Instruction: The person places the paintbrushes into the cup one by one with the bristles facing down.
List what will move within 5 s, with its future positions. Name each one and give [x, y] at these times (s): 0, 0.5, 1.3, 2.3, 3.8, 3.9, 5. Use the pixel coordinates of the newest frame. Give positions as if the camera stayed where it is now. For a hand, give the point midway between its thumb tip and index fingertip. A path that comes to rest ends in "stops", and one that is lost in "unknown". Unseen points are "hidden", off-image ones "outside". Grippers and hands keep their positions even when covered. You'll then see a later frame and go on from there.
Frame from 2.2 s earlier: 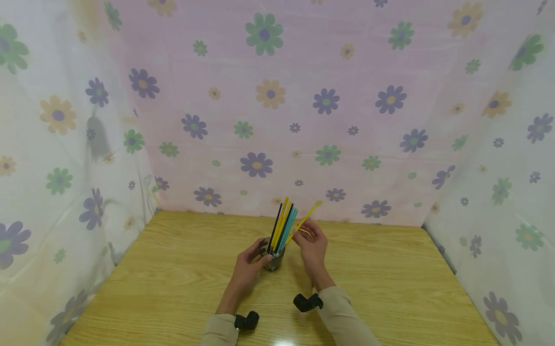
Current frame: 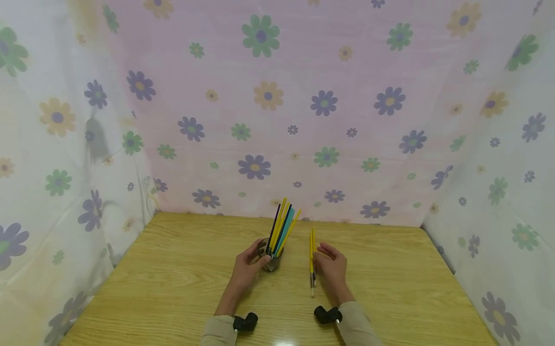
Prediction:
yellow paintbrush with pale bristles: [314, 258] [317, 259] [320, 261] [319, 255] [304, 225] [303, 223] [287, 230]
right hand: [311, 248] [313, 254] [314, 257] [313, 250] [297, 225] [294, 224] [280, 231]

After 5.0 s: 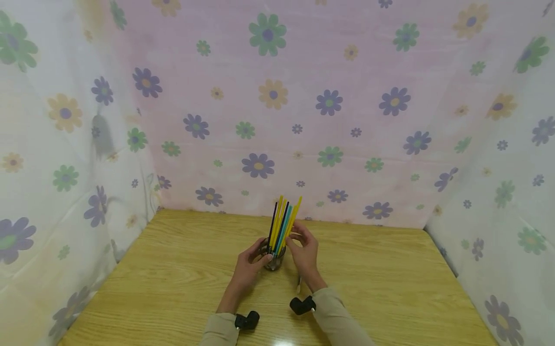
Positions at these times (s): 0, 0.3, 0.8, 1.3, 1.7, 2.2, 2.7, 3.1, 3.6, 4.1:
right hand: [283, 229] [283, 231] [284, 233] [282, 231] [282, 229] [285, 233] [303, 245] [302, 249] [300, 254] [302, 249]

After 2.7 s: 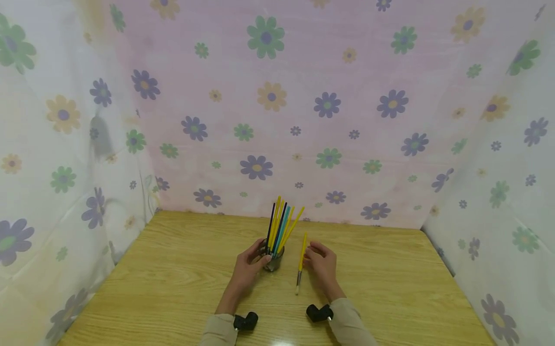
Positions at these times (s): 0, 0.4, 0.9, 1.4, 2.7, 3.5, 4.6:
thick yellow paintbrush with pale bristles: [301, 262] [301, 262] [303, 263] [307, 263] [306, 225] [294, 226] [288, 234]
right hand: [302, 246] [301, 250] [298, 255] [301, 250] [301, 223] [288, 226] [282, 235]

